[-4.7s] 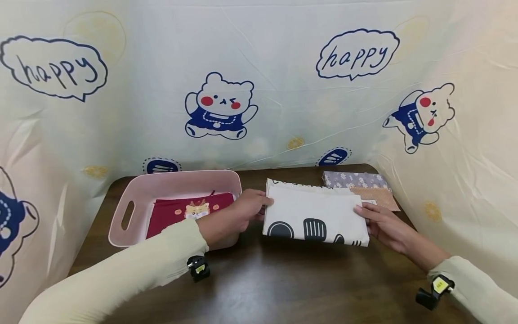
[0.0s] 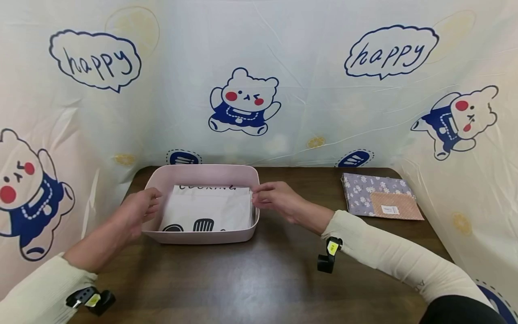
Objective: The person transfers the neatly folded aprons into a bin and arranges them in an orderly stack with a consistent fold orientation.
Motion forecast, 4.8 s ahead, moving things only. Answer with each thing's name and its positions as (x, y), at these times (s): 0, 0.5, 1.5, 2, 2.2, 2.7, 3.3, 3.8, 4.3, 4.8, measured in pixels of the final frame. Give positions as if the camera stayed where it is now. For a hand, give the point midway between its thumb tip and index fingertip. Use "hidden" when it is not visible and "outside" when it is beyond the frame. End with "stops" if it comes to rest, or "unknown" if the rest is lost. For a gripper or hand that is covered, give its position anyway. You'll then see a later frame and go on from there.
purple floral apron with orange pocket: (380, 195) (380, 195) (380, 195) (380, 195) (380, 195) (379, 194) (378, 198) (378, 202) (374, 200) (368, 199)
right hand: (246, 194) (276, 188) (364, 196) (395, 198) (403, 197) (402, 200) (402, 200) (400, 202) (400, 198) (395, 196)

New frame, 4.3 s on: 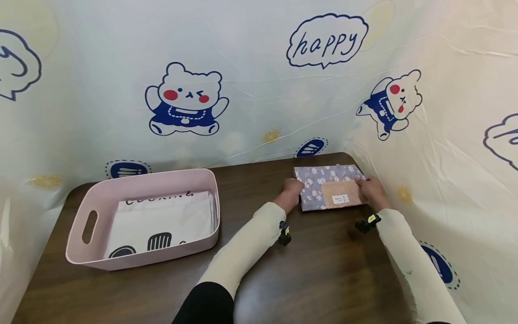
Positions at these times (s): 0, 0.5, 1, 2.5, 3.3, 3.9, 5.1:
purple floral apron with orange pocket: (330, 187) (324, 187) (320, 186) (291, 186) (280, 189) (266, 191) (213, 196)
left hand: (295, 184) (286, 185) (278, 184) (245, 181) (229, 181) (212, 182) (159, 185)
right hand: (353, 182) (348, 181) (345, 178) (322, 178) (310, 178) (297, 179) (258, 184)

